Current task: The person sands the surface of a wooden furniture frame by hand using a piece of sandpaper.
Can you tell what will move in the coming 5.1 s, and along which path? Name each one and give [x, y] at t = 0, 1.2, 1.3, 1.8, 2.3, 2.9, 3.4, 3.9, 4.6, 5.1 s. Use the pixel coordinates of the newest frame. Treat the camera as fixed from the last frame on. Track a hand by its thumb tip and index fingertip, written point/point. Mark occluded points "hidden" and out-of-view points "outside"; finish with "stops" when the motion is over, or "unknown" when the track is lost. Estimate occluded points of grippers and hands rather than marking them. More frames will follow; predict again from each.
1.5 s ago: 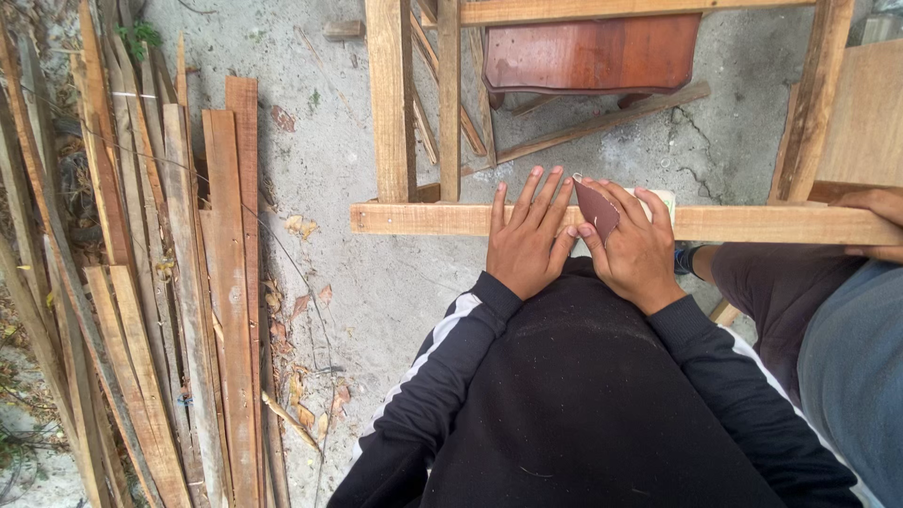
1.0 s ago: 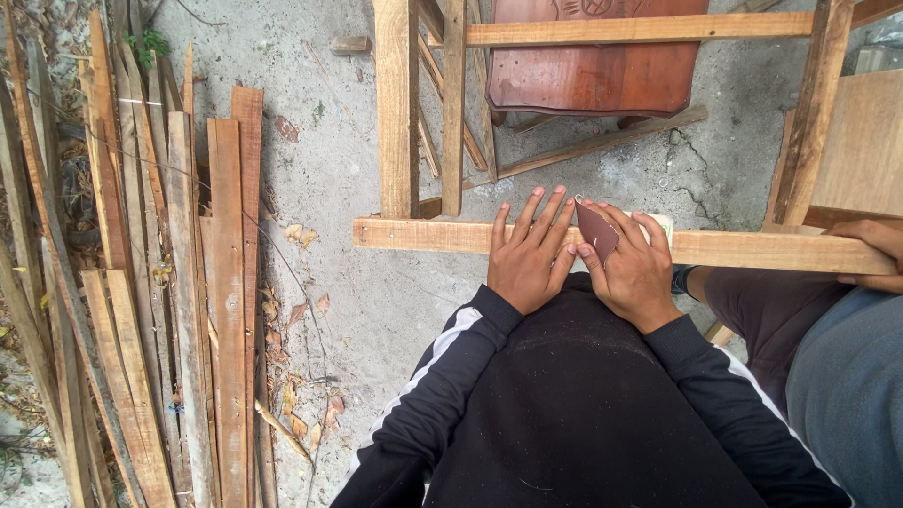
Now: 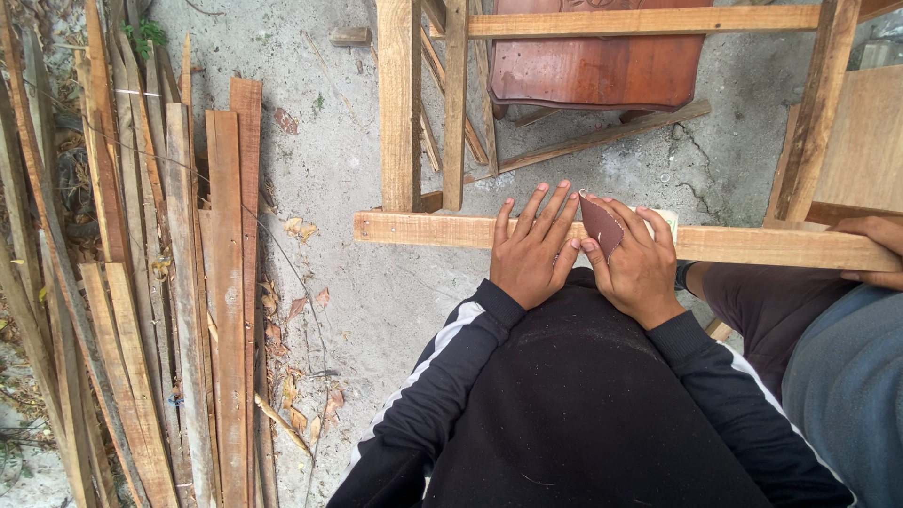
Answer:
folded brown sandpaper with pale backing: [622, 226] [622, 227] [622, 227] [567, 227] [632, 229] [640, 227] [719, 236] [726, 233] [725, 231] [718, 228]
left hand: [577, 242]/[575, 197] [569, 243]/[567, 201] [568, 244]/[564, 200] [524, 247]/[511, 204] [534, 262]/[511, 206] [566, 258]/[565, 193] [605, 273]/[618, 208] [626, 265]/[639, 197] [637, 267]/[642, 206] [622, 259]/[643, 205]
right hand: [583, 239]/[590, 221] [580, 244]/[588, 210] [579, 248]/[587, 210] [531, 268]/[532, 217] [588, 259]/[585, 206] [597, 251]/[599, 207] [670, 253]/[679, 210] [677, 254]/[680, 208] [679, 249]/[684, 209] [666, 246]/[675, 204]

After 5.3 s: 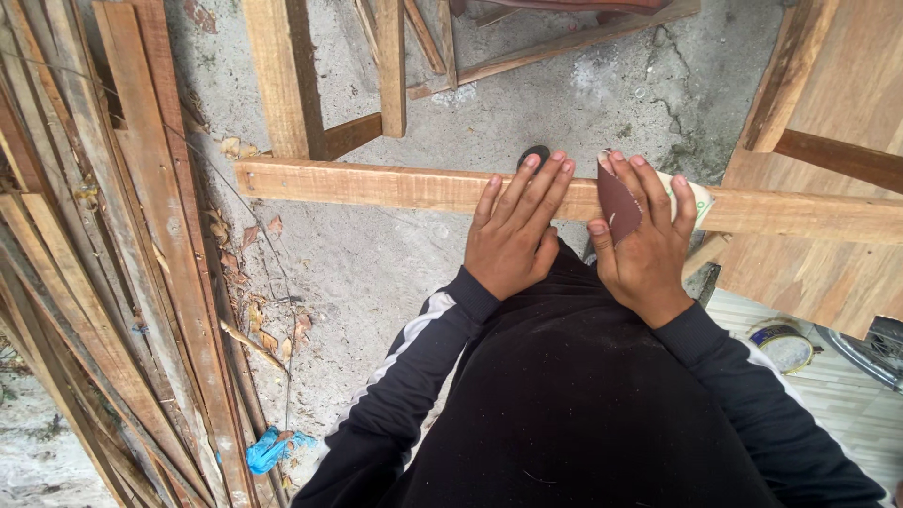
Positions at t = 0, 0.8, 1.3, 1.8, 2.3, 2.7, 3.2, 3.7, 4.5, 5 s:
folded brown sandpaper with pale backing: [648, 195] [701, 202] outside outside [861, 212] [796, 209] [805, 209] outside outside [893, 213]
left hand: [546, 226]/[569, 166] [615, 243]/[644, 164] [707, 252]/[739, 166] [783, 264]/[836, 182] [709, 258]/[731, 185] [657, 256]/[685, 186] [712, 255]/[744, 181] [810, 263]/[867, 187] [808, 250]/[845, 176] [795, 251]/[827, 177]
right hand: [589, 215]/[607, 165] [642, 222]/[660, 178] [885, 228]/[880, 170] [847, 238]/[878, 171] [786, 252]/[794, 189] [722, 241]/[734, 181] [733, 243]/[749, 190] [873, 246]/[889, 190] [889, 238]/outside [813, 248]/[837, 186]

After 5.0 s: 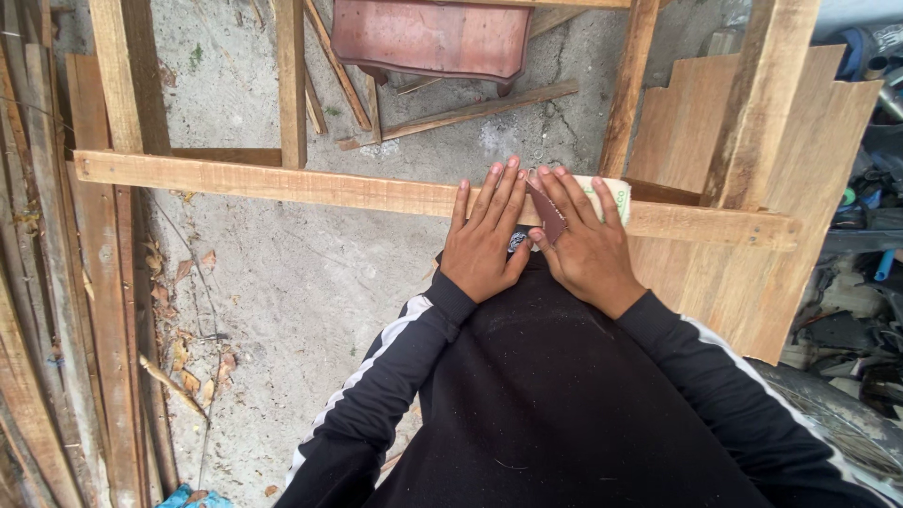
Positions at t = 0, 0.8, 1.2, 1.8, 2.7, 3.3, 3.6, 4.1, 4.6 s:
folded brown sandpaper with pale backing: [576, 202] [506, 197] [483, 195] [450, 189] [367, 178] [338, 171] [320, 170] [262, 166] [240, 164]
left hand: [530, 240]/[522, 172] [451, 236]/[440, 167] [442, 242]/[432, 174] [418, 238]/[388, 173] [334, 226]/[301, 162] [303, 211]/[263, 154] [289, 208]/[247, 152] [242, 221]/[198, 163] [226, 208]/[168, 146]
right hand: [529, 233]/[535, 181] [463, 218]/[472, 169] [441, 223]/[450, 184] [421, 229]/[412, 179] [350, 223]/[332, 175] [326, 217]/[304, 169] [315, 218]/[286, 175] [254, 210]/[231, 163] [236, 212]/[206, 165]

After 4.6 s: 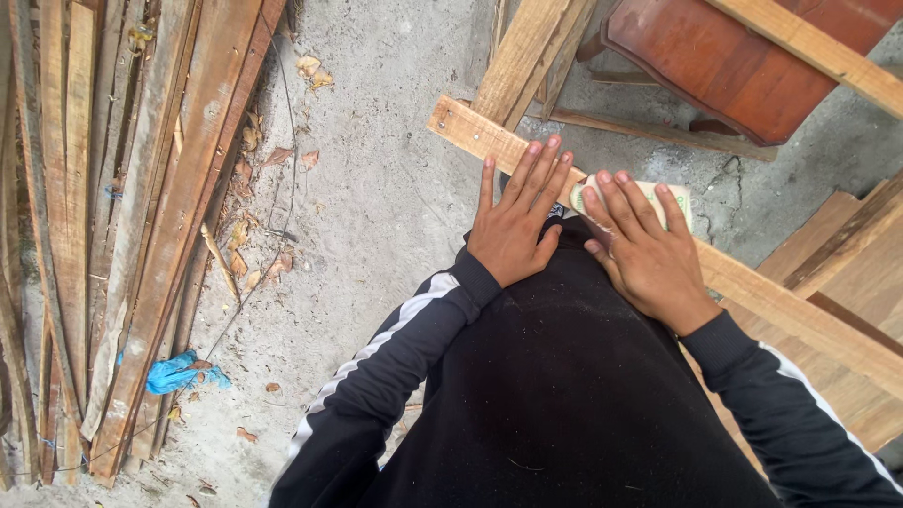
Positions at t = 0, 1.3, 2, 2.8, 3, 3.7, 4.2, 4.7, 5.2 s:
folded brown sandpaper with pale backing: [631, 207] [519, 149] [508, 149] [598, 205] [644, 235] [719, 274] [686, 249] [728, 269] [797, 315]
left hand: [559, 229]/[569, 155] [454, 173]/[464, 88] [452, 168]/[469, 84] [507, 209]/[549, 141] [510, 212]/[555, 146] [588, 254]/[645, 185] [591, 253]/[643, 194] [605, 259]/[659, 199] [699, 311]/[733, 252]
right hand: [581, 246]/[582, 186] [472, 171]/[492, 113] [456, 164]/[482, 117] [551, 194]/[585, 169] [604, 219]/[631, 195] [667, 279]/[693, 236] [630, 257]/[655, 213] [681, 260]/[708, 229] [752, 300]/[787, 272]

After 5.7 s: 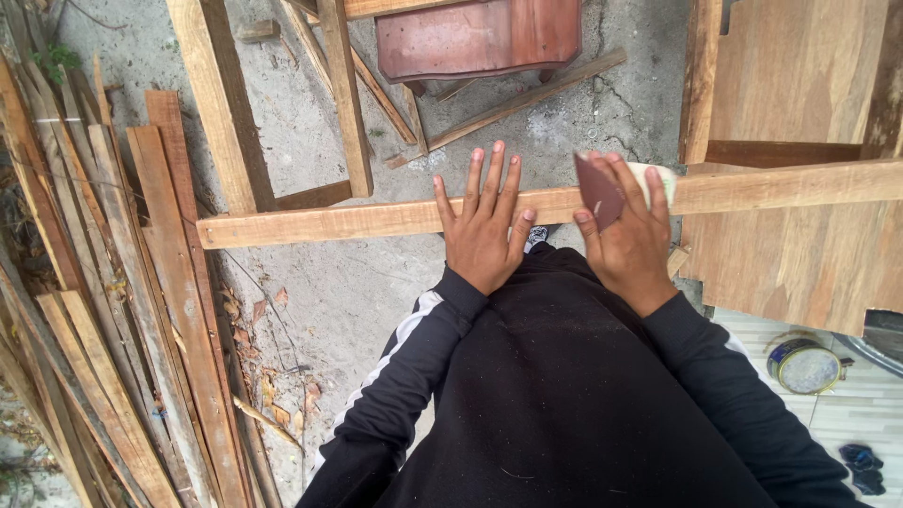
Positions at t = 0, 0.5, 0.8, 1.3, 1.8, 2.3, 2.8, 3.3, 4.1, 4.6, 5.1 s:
folded brown sandpaper with pale backing: [619, 189] [637, 180] [630, 184] [692, 173] [753, 172] [815, 167] [873, 163] [795, 163] [760, 168] [715, 176] [509, 189]
left hand: [533, 208]/[516, 157] [521, 206]/[508, 158] [522, 212]/[518, 164] [558, 210]/[559, 157] [665, 201]/[659, 145] [691, 188]/[686, 144] [696, 191]/[700, 137] [695, 186]/[694, 137] [671, 188]/[657, 140] [577, 210]/[565, 161] [471, 219]/[458, 174]
right hand: [578, 210]/[587, 173] [589, 198]/[594, 183] [590, 202]/[602, 160] [649, 181]/[666, 151] [710, 192]/[715, 159] [781, 190]/[770, 157] [832, 185]/[835, 148] [742, 194]/[747, 147] [706, 206]/[718, 154] [661, 208]/[670, 156] [481, 232]/[484, 185]

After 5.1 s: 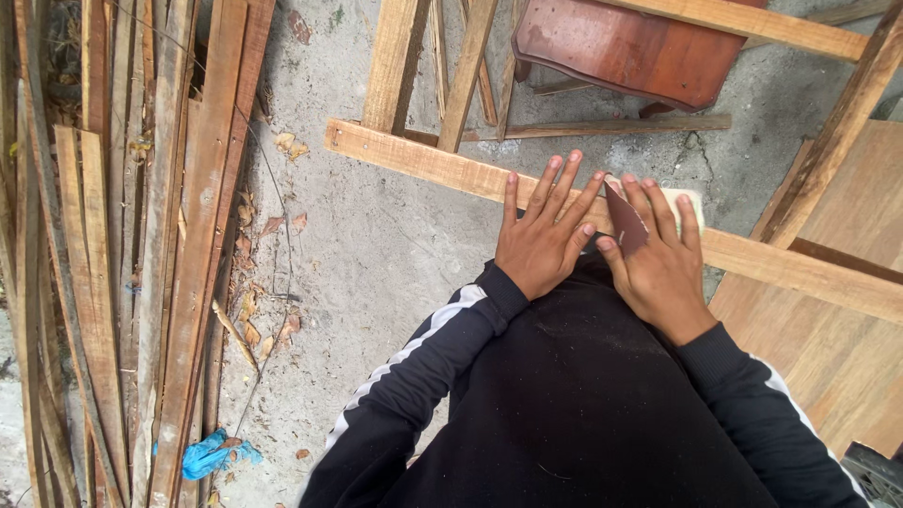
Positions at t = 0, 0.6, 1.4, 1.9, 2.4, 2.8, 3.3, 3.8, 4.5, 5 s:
folded brown sandpaper with pale backing: [649, 213] [588, 194] [441, 151] [443, 150] [390, 130] [351, 133] [374, 121] [377, 105] outside outside
left hand: [594, 228]/[599, 179] [513, 200]/[499, 151] [410, 184]/[383, 119] [389, 187]/[356, 118] [329, 173]/[341, 103] [306, 135]/[350, 87] [332, 79]/[378, 47] [323, 56]/[375, 43] outside outside
right hand: [602, 244]/[618, 200] [547, 229]/[547, 173] [411, 184]/[415, 135] [416, 184]/[414, 132] [354, 142]/[377, 102] [309, 132]/[353, 107] [340, 105]/[390, 99] [345, 73]/[397, 88] outside outside

